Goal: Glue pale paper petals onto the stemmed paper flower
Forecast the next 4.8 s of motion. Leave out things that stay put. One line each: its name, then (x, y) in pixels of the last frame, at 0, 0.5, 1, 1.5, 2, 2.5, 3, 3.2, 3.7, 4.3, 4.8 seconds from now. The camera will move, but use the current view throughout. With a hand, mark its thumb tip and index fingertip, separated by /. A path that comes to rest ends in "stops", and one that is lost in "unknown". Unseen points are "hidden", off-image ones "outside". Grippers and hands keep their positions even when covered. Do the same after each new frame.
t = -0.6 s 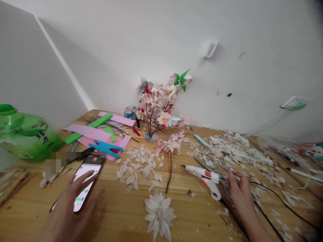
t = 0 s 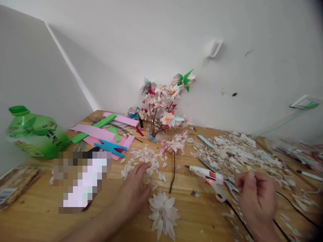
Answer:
white hot glue gun: (210, 177) (210, 177) (210, 177) (210, 177) (210, 177) (210, 177) (210, 177) (210, 177) (210, 176) (187, 186) (185, 189)
pale paper petal: hidden hidden hidden (160, 179) (158, 182) (157, 185) (155, 180) stops
left hand: (145, 184)/(151, 167) (139, 181)/(146, 167) (135, 174)/(138, 160) (146, 176)/(144, 162) (156, 175)/(153, 168) (160, 185)/(155, 169) (155, 178)/(150, 169) (154, 177)/(149, 169) stops
right hand: (246, 173)/(244, 176) (189, 180)/(195, 195) (171, 183)/(167, 178) (166, 183)/(168, 171) (164, 186)/(166, 174) (163, 188)/(164, 174) (190, 178)/(192, 170) (264, 169)/(268, 165) (204, 184)/(203, 180) (182, 195)/(179, 191) (179, 199)/(177, 194)

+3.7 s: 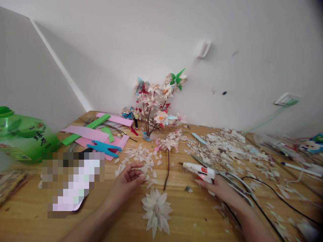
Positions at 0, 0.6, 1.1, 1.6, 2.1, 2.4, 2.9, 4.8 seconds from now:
white hot glue gun: (202, 172) (181, 181) (179, 184) (179, 185) (180, 185) (181, 185) (182, 186) (207, 177)
right hand: (197, 180)/(196, 176) (175, 191)/(173, 187) (173, 195)/(171, 191) (173, 196)/(171, 189) (174, 196)/(172, 191) (174, 195)/(173, 192) (177, 195)/(175, 190) unknown

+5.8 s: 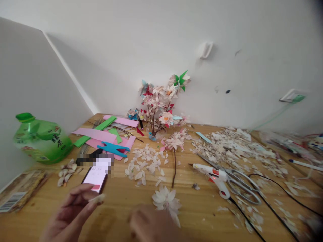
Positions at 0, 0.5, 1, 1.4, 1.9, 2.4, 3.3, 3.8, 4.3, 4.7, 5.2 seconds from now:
pale paper flower with pink center: (167, 203) (166, 198) (181, 183) (178, 184) (176, 184) (176, 181) (173, 178) (174, 178) (174, 181) stops
pale paper petal: (99, 199) (143, 173) (162, 174) (165, 179) (165, 181) hidden hidden hidden hidden hidden hidden
left hand: (101, 196)/(96, 186) (144, 170)/(141, 161) (161, 171)/(158, 166) (165, 177)/(162, 169) (164, 180)/(161, 169) (163, 175)/(163, 169) (158, 165)/(159, 162) (160, 171)/(158, 164) (160, 174)/(158, 164) (153, 166)/(158, 164) (152, 165)/(158, 165)
right hand: (126, 233)/(129, 224) (169, 193)/(170, 196) (179, 172)/(168, 165) (175, 176)/(166, 173) (172, 174)/(165, 174) (174, 172)/(165, 170) (174, 170)/(173, 171) (173, 171)/(176, 173) stops

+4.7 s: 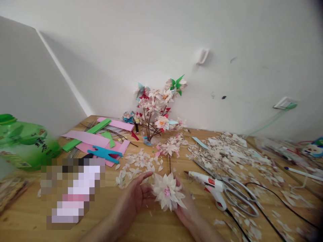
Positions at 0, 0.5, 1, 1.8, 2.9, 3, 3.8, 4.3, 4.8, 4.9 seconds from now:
pale paper flower with pink center: (167, 192) (167, 192) (169, 189) (162, 198) (161, 201) (161, 202) (175, 188) (168, 191) (167, 201) (167, 203)
left hand: (145, 174)/(152, 172) (145, 173)/(152, 172) (145, 172)/(153, 170) (136, 166)/(143, 165) (152, 205)/(158, 178) (152, 206)/(160, 179) (141, 173)/(140, 163) (154, 186)/(153, 172) (153, 184)/(151, 175) (151, 181)/(151, 175)
right hand: (167, 184)/(170, 182) (167, 182)/(169, 183) (170, 179)/(165, 178) (171, 196)/(169, 200) (167, 198)/(165, 206) (167, 198)/(165, 206) (176, 180)/(170, 180) (169, 186)/(164, 181) (168, 192)/(173, 188) (168, 193)/(174, 188)

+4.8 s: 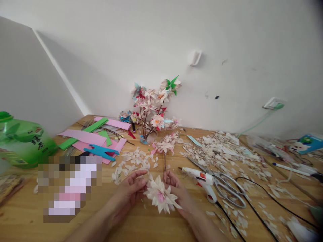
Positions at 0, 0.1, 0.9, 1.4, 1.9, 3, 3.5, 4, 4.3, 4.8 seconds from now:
pale paper flower with pink center: (161, 196) (161, 197) (158, 204) stops
wide pink paper sheet: (102, 149) (102, 149) (102, 149) (102, 149) (108, 135) hidden hidden hidden hidden hidden
left hand: (147, 178)/(146, 171) (145, 175)/(146, 171) (151, 189)/(152, 178) (146, 188)/(150, 176) (146, 189)/(151, 179) (142, 183)/(144, 171) (138, 175)/(136, 164) (137, 175)/(140, 164) (129, 169)/(128, 158) (116, 157)/(119, 154)
right hand: (161, 185)/(167, 182) (161, 186)/(167, 182) (146, 151)/(147, 153) (109, 143)/(111, 140) (112, 129)/(115, 126) unknown

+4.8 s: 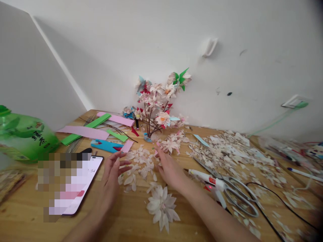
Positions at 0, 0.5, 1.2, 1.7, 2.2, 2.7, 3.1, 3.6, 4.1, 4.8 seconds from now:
white hot glue gun: (210, 182) (210, 182) (210, 182) (210, 182) (210, 182) (210, 182) (210, 176) (193, 186) (190, 189) (190, 189)
pale paper petal: hidden hidden (131, 162) (142, 178) (144, 175) (145, 174) (148, 177) (149, 178) (151, 182) (151, 183)
left hand: (119, 157)/(122, 153) (113, 158)/(112, 147) (118, 158)/(117, 149) (143, 176)/(140, 167) (145, 175)/(140, 165) (143, 172)/(139, 163) (147, 178)/(145, 167) (146, 178)/(144, 167) (147, 181)/(144, 166) (148, 182)/(144, 168)
right hand: (160, 166)/(154, 147) (148, 163)/(145, 145) (135, 165)/(133, 148) (146, 181)/(144, 159) (176, 171)/(176, 153) (225, 196)/(216, 175) (201, 180)/(197, 174) (182, 194)/(179, 191) (179, 197)/(177, 196) (178, 198)/(175, 193)

